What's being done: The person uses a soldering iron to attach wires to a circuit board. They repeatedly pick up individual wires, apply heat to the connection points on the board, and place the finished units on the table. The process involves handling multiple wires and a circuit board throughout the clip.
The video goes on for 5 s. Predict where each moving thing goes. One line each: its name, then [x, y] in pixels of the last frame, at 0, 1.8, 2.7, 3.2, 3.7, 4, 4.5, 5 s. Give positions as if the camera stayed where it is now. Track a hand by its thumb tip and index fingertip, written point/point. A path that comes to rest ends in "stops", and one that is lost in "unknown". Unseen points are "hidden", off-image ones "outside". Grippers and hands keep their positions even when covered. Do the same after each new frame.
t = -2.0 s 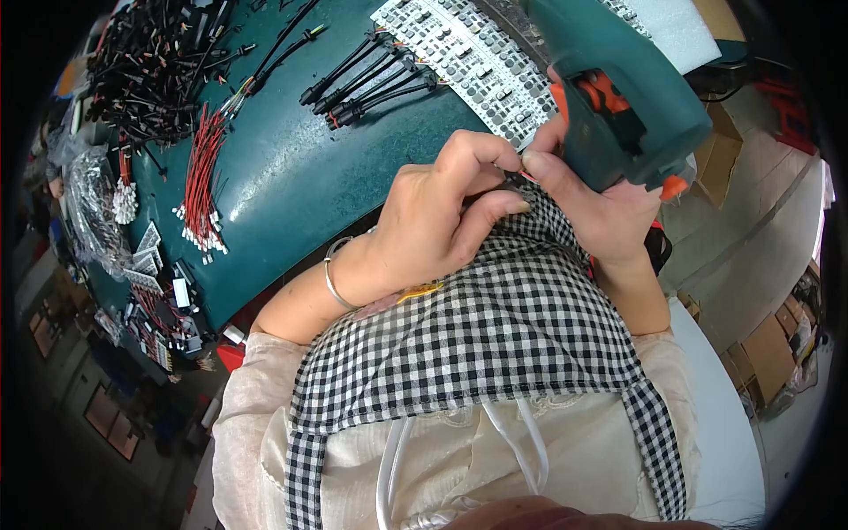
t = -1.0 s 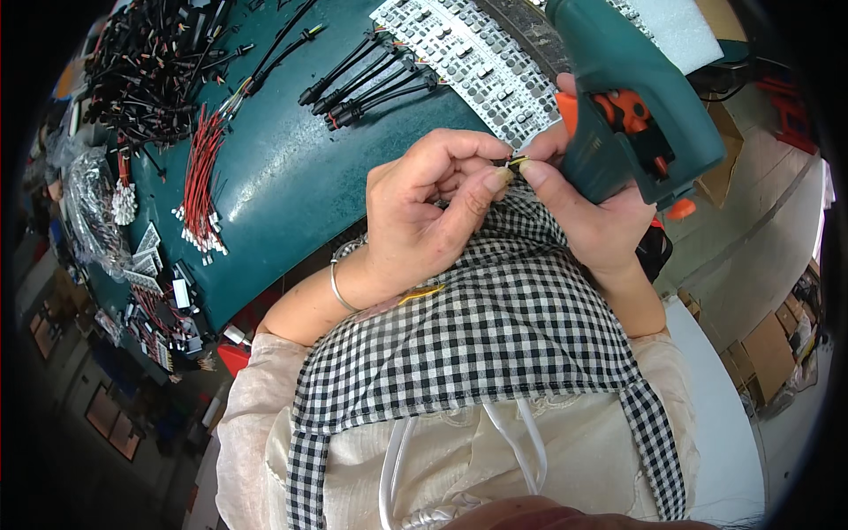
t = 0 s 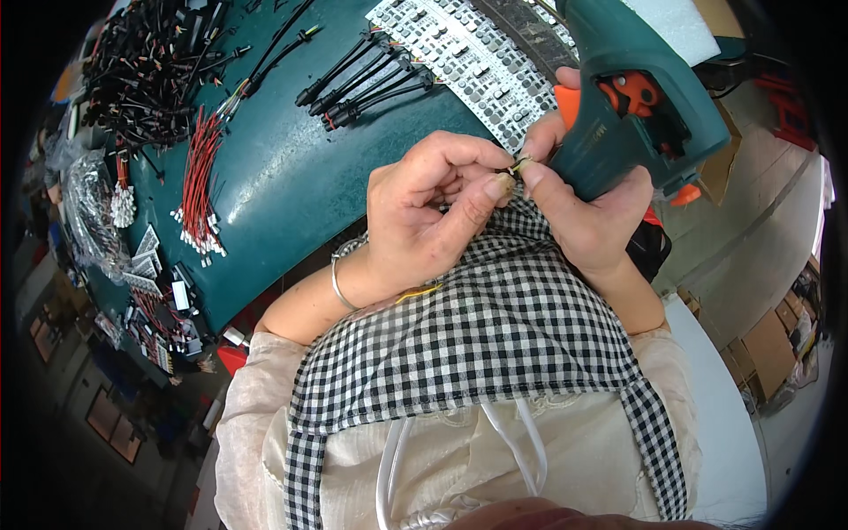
green soldering gun with orange trigger: [628, 66] [674, 186] [631, 166] [674, 156] [666, 169] [669, 169] [667, 170] [662, 181]
black connector cable with colored leads: [509, 171] hidden hidden hidden hidden [410, 104] [407, 125] [403, 137]
left hand: [497, 180]/[497, 158] [432, 109]/[438, 94] [437, 114]/[439, 101] unknown
right hand: [530, 169]/[554, 78] [630, 269]/[644, 188] [597, 246]/[608, 206] [630, 241]/[637, 168] [627, 251]/[636, 178] [631, 249]/[639, 178] [627, 252]/[637, 180] [622, 260]/[630, 188]

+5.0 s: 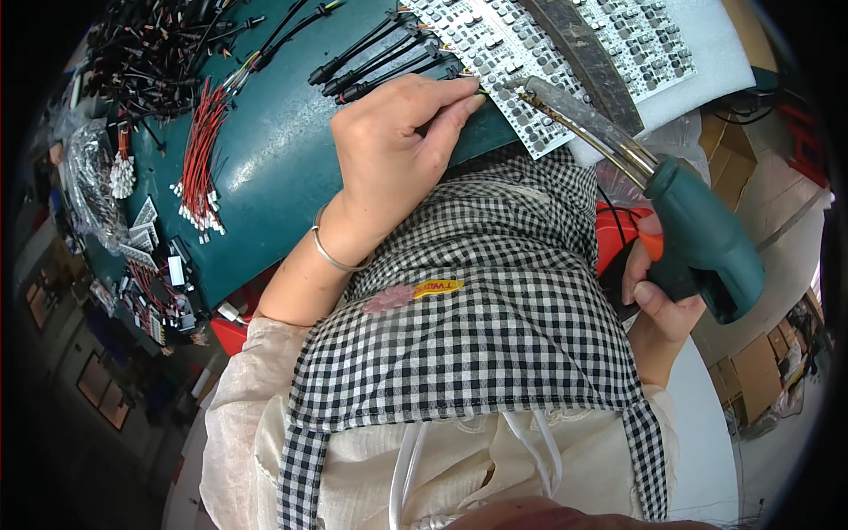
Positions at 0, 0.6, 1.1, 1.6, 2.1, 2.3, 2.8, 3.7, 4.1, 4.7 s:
green soldering gun with orange trigger: [685, 209] [671, 200] [657, 200] [711, 196] [713, 197] [709, 196] [707, 192] [707, 190] [708, 197] [692, 209]
black connector cable with colored leads: [424, 129] hidden hidden hidden [421, 104] [412, 108] [457, 98] [459, 91] [403, 89] [403, 93]
left hand: [470, 99]/[469, 81] [470, 103]/[468, 88] [472, 106]/[472, 92] [471, 104]/[472, 89] [453, 103]/[451, 90] [454, 103]/[447, 86] [459, 103]/[457, 86] [455, 95]/[455, 100] [463, 101]/[454, 105] [465, 107]/[457, 96]
right hand: [635, 284]/[652, 211] [621, 279]/[642, 217] [612, 275]/[628, 231] [660, 271]/[674, 190] [660, 271]/[675, 191] [659, 269]/[673, 191] [657, 267]/[673, 188] [657, 265]/[670, 185] [654, 271]/[670, 190] [643, 288]/[655, 210]

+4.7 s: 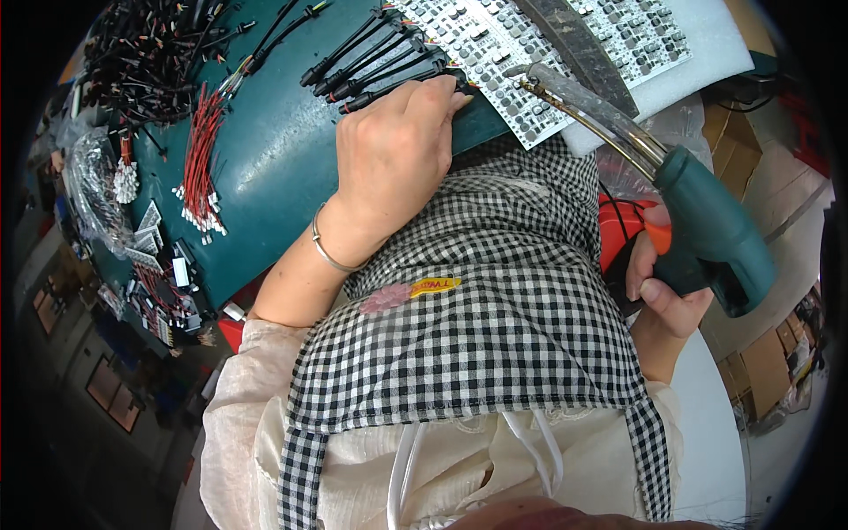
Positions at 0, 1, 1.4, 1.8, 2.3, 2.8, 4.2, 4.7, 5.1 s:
green soldering gun with orange trigger: [694, 199] [655, 199] [697, 195] [655, 200] [719, 190] [717, 187] [684, 201] [657, 197] [661, 199]
black connector cable with colored leads: [395, 89] [462, 83] [460, 84] [460, 82] [461, 81] hidden [463, 82] stops
left hand: [458, 101]/[449, 89] [446, 100]/[453, 83] [437, 109]/[451, 80] [438, 112]/[452, 80] [436, 110]/[451, 79] [451, 99]/[444, 87] [443, 94]/[451, 88] [436, 91]/[455, 85] [436, 91]/[451, 87]
right hand: [646, 281]/[657, 201] [611, 271]/[629, 232] [642, 274]/[659, 197] [613, 272]/[631, 223] [666, 272]/[675, 187] [664, 278]/[667, 189] [635, 289]/[642, 214] [615, 274]/[626, 228] [618, 280]/[636, 225]

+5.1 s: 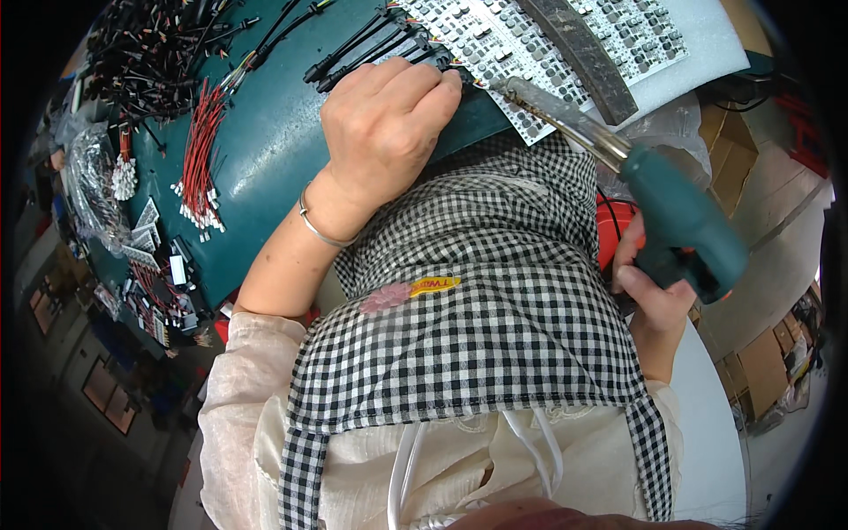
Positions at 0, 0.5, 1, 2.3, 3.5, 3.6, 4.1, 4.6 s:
green soldering gun with orange trigger: [661, 193] [709, 185] [677, 135] [693, 145] [658, 87] [663, 88] [678, 93] [674, 79]
black connector cable with colored leads: [464, 77] [461, 76] [438, 103] [414, 102] stops
black connector cable with colored leads: hidden hidden hidden [215, 4] [539, 183] [537, 176] [539, 167] [510, 178]
left hand: [438, 87]/[453, 83] [448, 90]/[452, 85] [417, 119]/[422, 103] [212, 5]/[212, 2] [532, 177]/[542, 179] [527, 168]/[541, 172] [532, 169]/[532, 155] [540, 179]/[530, 139]
right hand: [620, 276]/[637, 220] [653, 272]/[661, 178] [623, 241]/[613, 129] [628, 237]/[639, 136] [563, 178]/[596, 92] [561, 179]/[597, 91] [563, 175]/[605, 85] [571, 165]/[615, 78]

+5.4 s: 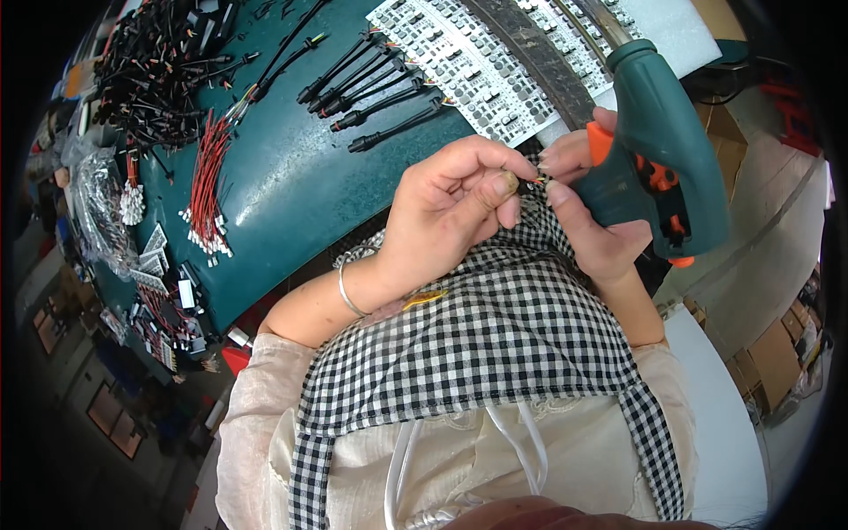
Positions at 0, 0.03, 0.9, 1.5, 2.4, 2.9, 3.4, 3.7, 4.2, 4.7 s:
green soldering gun with orange trigger: [652, 119] [652, 119] [610, 81] [700, 140] [654, 203] [635, 194] [664, 183] [684, 184] [672, 200] [663, 204]
black connector cable with colored leads: [525, 187] [525, 187] [472, 175] [413, 160] [424, 140] [424, 140] [424, 141] [424, 142] [419, 146] [446, 113]
left hand: [513, 178]/[527, 171] [513, 178]/[528, 172] [493, 180]/[480, 169] [456, 141]/[432, 146] [464, 126]/[436, 134] [464, 126]/[436, 134] [464, 126]/[437, 132] [463, 127]/[438, 133] [451, 127]/[441, 134] [448, 127]/[437, 128]
right hand: [552, 185]/[585, 107] [552, 186]/[584, 108] [524, 175]/[559, 97] [633, 230]/[645, 144] [606, 284]/[617, 218] [595, 269]/[612, 224] [620, 265]/[629, 202] [642, 264]/[650, 189] [633, 273]/[641, 206] [622, 279]/[631, 216]

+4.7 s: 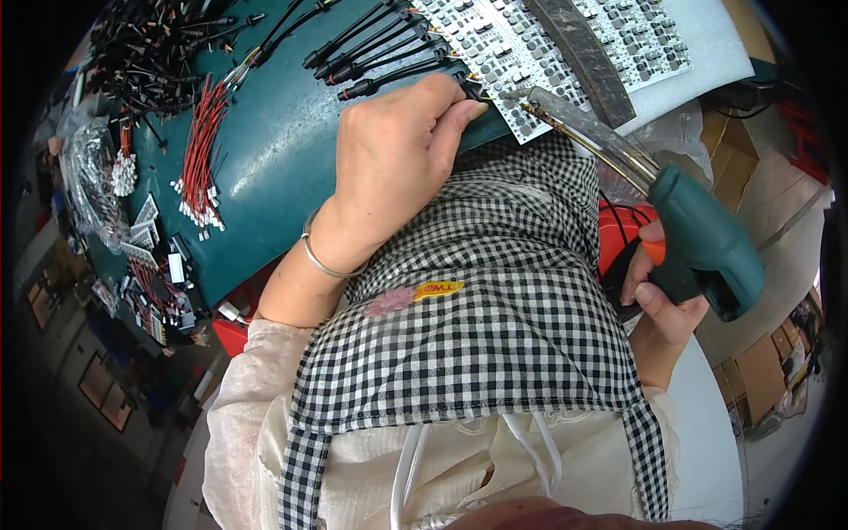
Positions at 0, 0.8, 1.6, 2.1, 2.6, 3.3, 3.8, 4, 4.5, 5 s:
green soldering gun with orange trigger: [686, 215] [668, 203] [673, 204] [680, 208] [723, 225] [712, 218] [712, 227] [709, 231] [704, 239] [688, 235]
black connector cable with colored leads: [468, 90] [472, 95] [474, 97] [473, 95] [473, 95] [472, 96] [472, 97] [436, 116] [447, 120] [457, 118]
right hand: [638, 286]/[651, 221] [620, 280]/[641, 219] [624, 279]/[641, 221] [629, 275]/[650, 213] [659, 290]/[684, 212] [651, 288]/[674, 210] [648, 298]/[676, 221] [653, 296]/[673, 218] [642, 301]/[665, 225] [629, 299]/[652, 233]

